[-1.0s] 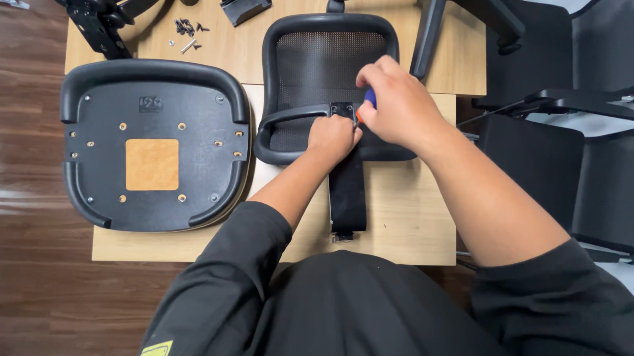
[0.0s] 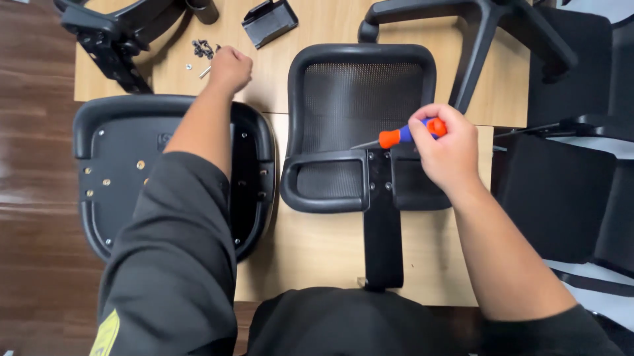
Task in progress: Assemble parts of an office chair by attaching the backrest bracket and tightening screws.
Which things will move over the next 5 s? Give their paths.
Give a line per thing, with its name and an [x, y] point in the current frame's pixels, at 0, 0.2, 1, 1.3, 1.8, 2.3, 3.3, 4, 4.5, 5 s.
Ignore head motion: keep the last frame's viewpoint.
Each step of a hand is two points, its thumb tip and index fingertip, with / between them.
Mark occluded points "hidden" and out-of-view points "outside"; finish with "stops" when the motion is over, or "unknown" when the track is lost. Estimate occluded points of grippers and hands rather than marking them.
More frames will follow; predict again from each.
orange and blue screwdriver: [401, 135] [382, 48] [383, 73] [432, 215] [425, 286] [425, 264] [446, 271] [429, 316] [426, 321] [454, 323]
black L-shaped metal backrest bracket: [382, 229] [382, 229] [382, 229] [382, 229] [361, 232] [371, 236] [348, 262] [352, 266] [357, 289] [357, 289]
left hand: [245, 59]/[243, 64] [232, 55]/[230, 56] [297, 91]/[298, 77] [353, 182]/[345, 155] [379, 232]/[338, 176] [378, 227]/[339, 173] [336, 228]/[347, 199] [319, 214]/[309, 197] [313, 224]/[321, 228] [310, 222]/[315, 226]
right hand: [413, 122]/[416, 122] [416, 114]/[418, 115] [412, 110]/[417, 107] [416, 126]/[420, 125] [369, 184]/[376, 160] [370, 181]/[381, 166] [378, 165]/[384, 161] [394, 238]/[392, 226] [399, 236]/[397, 226] [407, 228]/[408, 214]

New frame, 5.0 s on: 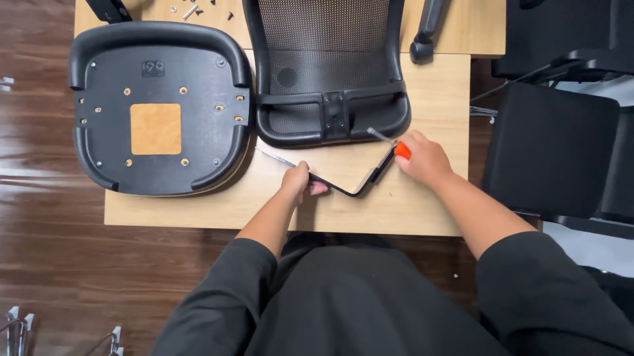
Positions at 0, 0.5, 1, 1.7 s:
orange and blue screwdriver: [400, 149] [395, 161] [401, 178] [401, 178]
left hand: [306, 167]/[313, 174] [306, 161]/[316, 175] [308, 163]/[298, 162] [340, 79]/[309, 23]
right hand: [397, 161]/[397, 148] [388, 159]/[401, 156] [399, 149]/[409, 137] [378, 80]/[407, 37]

